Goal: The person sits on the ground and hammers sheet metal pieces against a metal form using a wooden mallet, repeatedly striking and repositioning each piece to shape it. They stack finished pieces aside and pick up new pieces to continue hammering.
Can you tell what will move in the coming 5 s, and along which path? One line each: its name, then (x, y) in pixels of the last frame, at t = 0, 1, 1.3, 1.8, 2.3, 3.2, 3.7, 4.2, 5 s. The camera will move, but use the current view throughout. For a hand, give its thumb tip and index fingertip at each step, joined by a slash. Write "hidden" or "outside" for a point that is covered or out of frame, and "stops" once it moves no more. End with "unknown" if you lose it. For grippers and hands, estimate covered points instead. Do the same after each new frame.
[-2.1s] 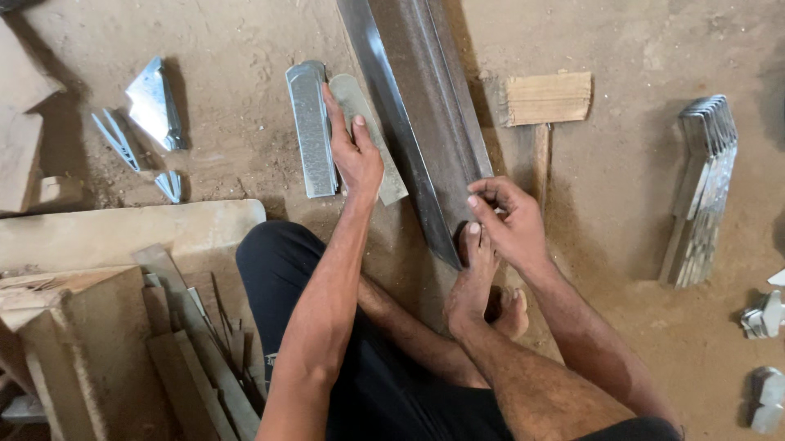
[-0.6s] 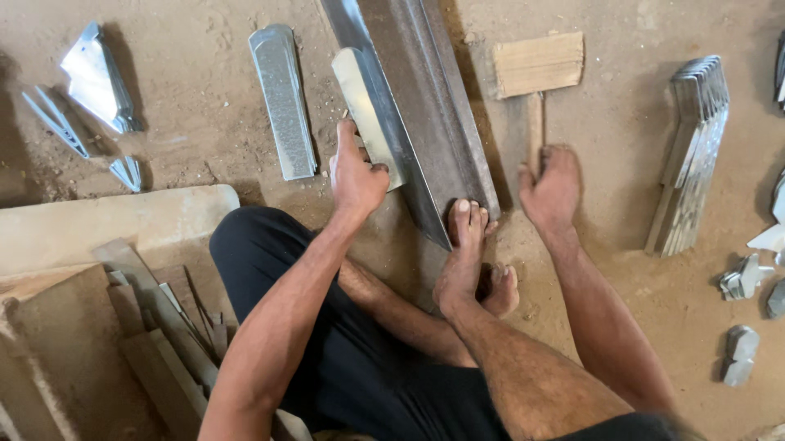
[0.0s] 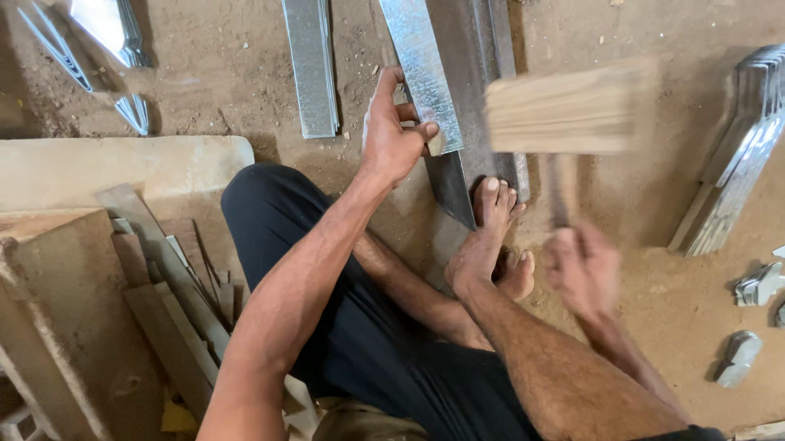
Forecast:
wooden mallet: (567, 118) (684, 163) (628, 152) (634, 134) (628, 152) (581, 71) (538, 74) (551, 88) (658, 155)
sheet metal strip with rounded end: (423, 67) (430, 79) (431, 93) (439, 113) (442, 125) (447, 142) stops
left hand: (432, 125)/(419, 76) (436, 129)/(422, 77) (438, 149)/(427, 100) (446, 154)/(430, 113) (451, 181)/(436, 140) (437, 108)/(434, 98) (438, 109)/(434, 91) (441, 107)/(441, 92) (442, 107)/(442, 92)
right hand: (567, 238)/(561, 241) (603, 241)/(605, 242) (622, 247)/(646, 230) (647, 227)/(670, 202) (617, 234)/(642, 232) (560, 172)/(544, 186) (540, 165)/(529, 185) (593, 191)/(580, 196) (633, 231)/(610, 224)

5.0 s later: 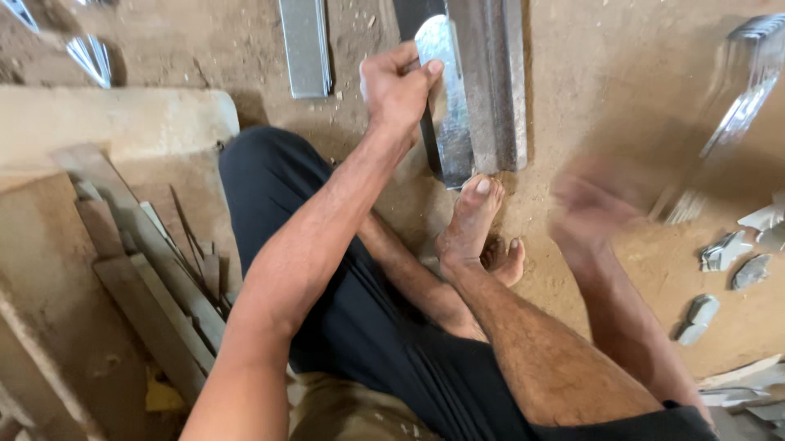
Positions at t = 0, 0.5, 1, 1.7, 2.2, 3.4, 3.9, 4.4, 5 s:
wooden mallet: (662, 116) (725, 143) (727, 305) (532, 115) (730, 230) hidden (680, 114) (618, 110) (562, 107)
sheet metal strip with rounded end: (446, 100) (444, 102) (445, 107) (445, 103) (445, 104) (444, 101) (434, 63) stops
left hand: (439, 65)/(440, 49) (437, 65)/(438, 51) (437, 64)/(439, 54) (436, 67)/(436, 55) (434, 67)/(437, 60) (435, 59)/(435, 51) (447, 112)/(439, 97) (440, 98)/(432, 84) (445, 95)/(434, 83)
right hand: (633, 194)/(608, 188) (668, 214)/(634, 200) (550, 218)/(539, 211) (591, 204)/(573, 202) (649, 218)/(611, 201) (684, 159)/(618, 159) (626, 185)/(608, 202) (653, 210)/(621, 204) (545, 206)/(553, 214)

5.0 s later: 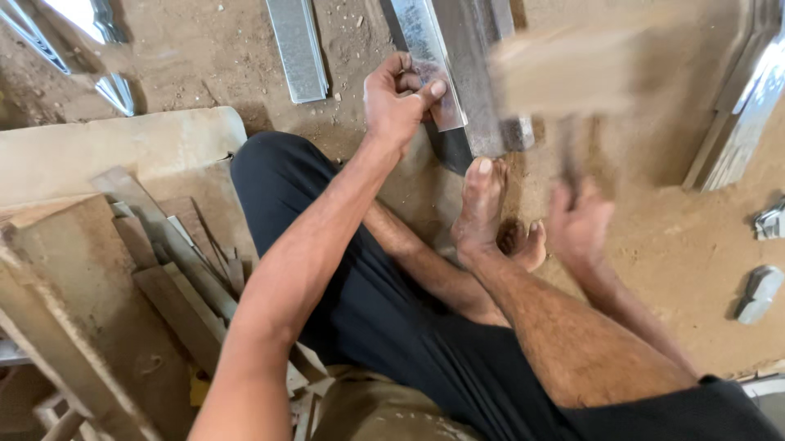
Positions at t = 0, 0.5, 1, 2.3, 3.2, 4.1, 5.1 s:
wooden mallet: (570, 80) (627, 56) (622, 73) (693, 201) (695, 91) outside (567, 13)
sheet metal strip with rounded end: (430, 51) (658, 72) (521, 106) (427, 54) (438, 82) (445, 91) (447, 89)
left hand: (443, 83)/(431, 73) (573, 114)/(592, 83) (455, 121)/(465, 87) (434, 89)/(424, 59) (452, 133)/(436, 104) (427, 38)/(429, 40) (430, 34)/(429, 43)
right hand: (562, 184)/(573, 192) (532, 145)/(559, 88) (473, 108)/(484, 91) (600, 210)/(592, 193) (559, 142)/(556, 149) (539, 108)/(530, 133) (599, 131)/(591, 143)

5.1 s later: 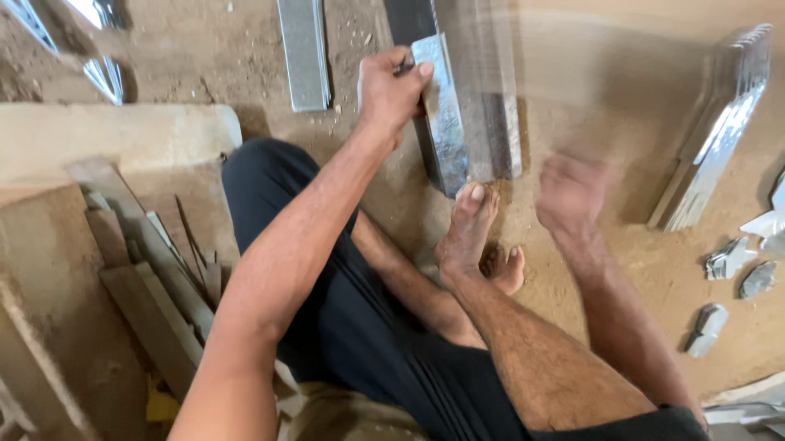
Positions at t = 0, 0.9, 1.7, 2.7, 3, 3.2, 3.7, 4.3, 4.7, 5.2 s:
wooden mallet: (558, 61) hidden (713, 248) (588, 42) (609, 28) (627, 57) (692, 126) (691, 213) (570, 120) (582, 108)
sheet metal strip with rounded end: (442, 115) (444, 116) (444, 116) (441, 118) (439, 117) (438, 116) (424, 79) (430, 87) (434, 88) (540, 130)
left hand: (431, 62)/(429, 70) (431, 67)/(428, 77) (431, 67)/(428, 76) (426, 68)/(424, 69) (424, 69)/(421, 66) (422, 64)/(422, 68) (432, 110)/(427, 98) (433, 91)/(426, 80) (434, 91)/(426, 83) (512, 167)/(519, 165)
right hand: (579, 170)/(570, 180) (604, 212)/(585, 219) (588, 226)/(575, 229) (565, 160)/(563, 176) (574, 143)/(568, 163) (594, 140)/(579, 156) (627, 181)/(602, 195) (602, 208)/(586, 201) (570, 225)/(565, 216) (565, 204)/(547, 186)

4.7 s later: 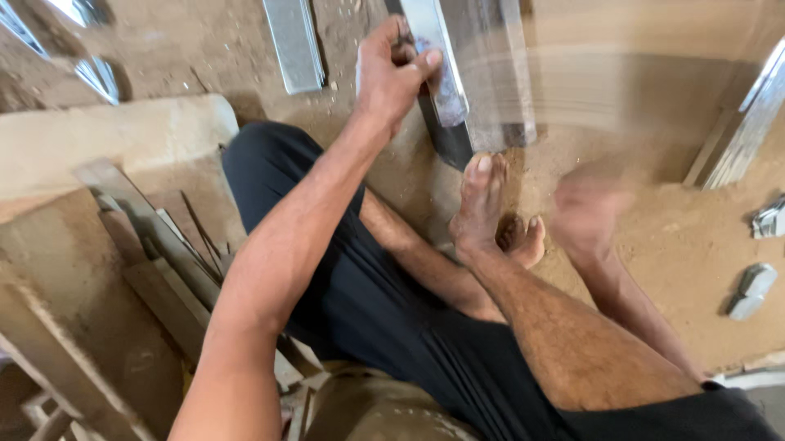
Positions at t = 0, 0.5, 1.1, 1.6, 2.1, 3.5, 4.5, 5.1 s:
wooden mallet: (589, 74) (602, 59) (602, 59) (597, 61) (757, 62) outside outside outside
sheet metal strip with rounded end: (437, 51) (554, 88) (502, 17) outside outside (460, 62) stops
left hand: (437, 55)/(427, 46) (522, 134)/(529, 132) outside outside outside (458, 67)/(441, 50) (462, 65)/(443, 51) outside
right hand: (592, 191)/(586, 181) (586, 169)/(565, 151) (516, 64)/(533, 32) (581, 166)/(599, 158) (631, 218)/(632, 212) (626, 148)/(610, 147) (581, 140)/(603, 144) (661, 227)/(668, 191)

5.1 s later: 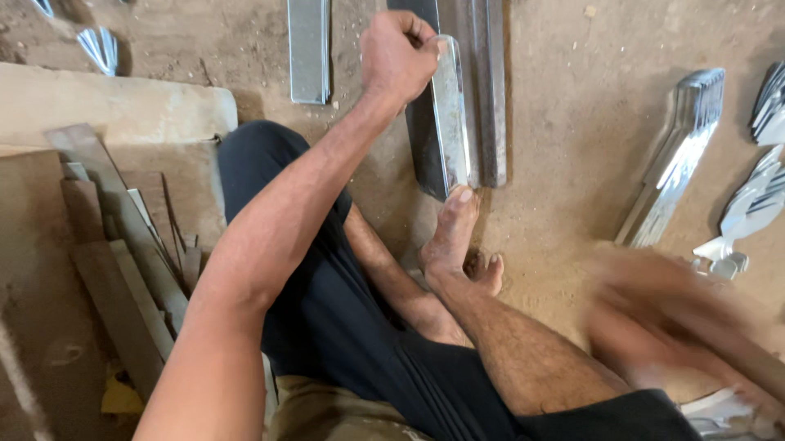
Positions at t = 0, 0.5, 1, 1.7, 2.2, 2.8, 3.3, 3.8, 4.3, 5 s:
wooden mallet: (748, 355) (570, 159) (635, 194) (708, 315) (533, 168) (533, 168) (533, 168) (522, 180) (528, 70) (508, 42)
sheet metal strip with rounded end: (451, 113) (451, 113) (450, 111) (438, 87) (465, 85) (462, 136) (514, 82) (369, 82) (387, 74) (391, 73)
left hand: (441, 42)/(430, 47) (440, 40)/(429, 44) (439, 39)/(428, 42) (436, 47)/(422, 47) (456, 85)/(452, 83) (467, 124)/(472, 114) (479, 93)/(482, 87) (373, 80)/(383, 81) (392, 72)/(423, 39) (390, 71)/(419, 42)
right hand: (603, 269)/(609, 241) (552, 236)/(561, 219) (554, 257)/(560, 242) (560, 258)/(560, 236) (524, 214)/(559, 195) (435, 128)/(441, 102) (469, 155)/(488, 126) (522, 212)/(534, 203) (525, 166)/(521, 161) (514, 146)/(504, 147)

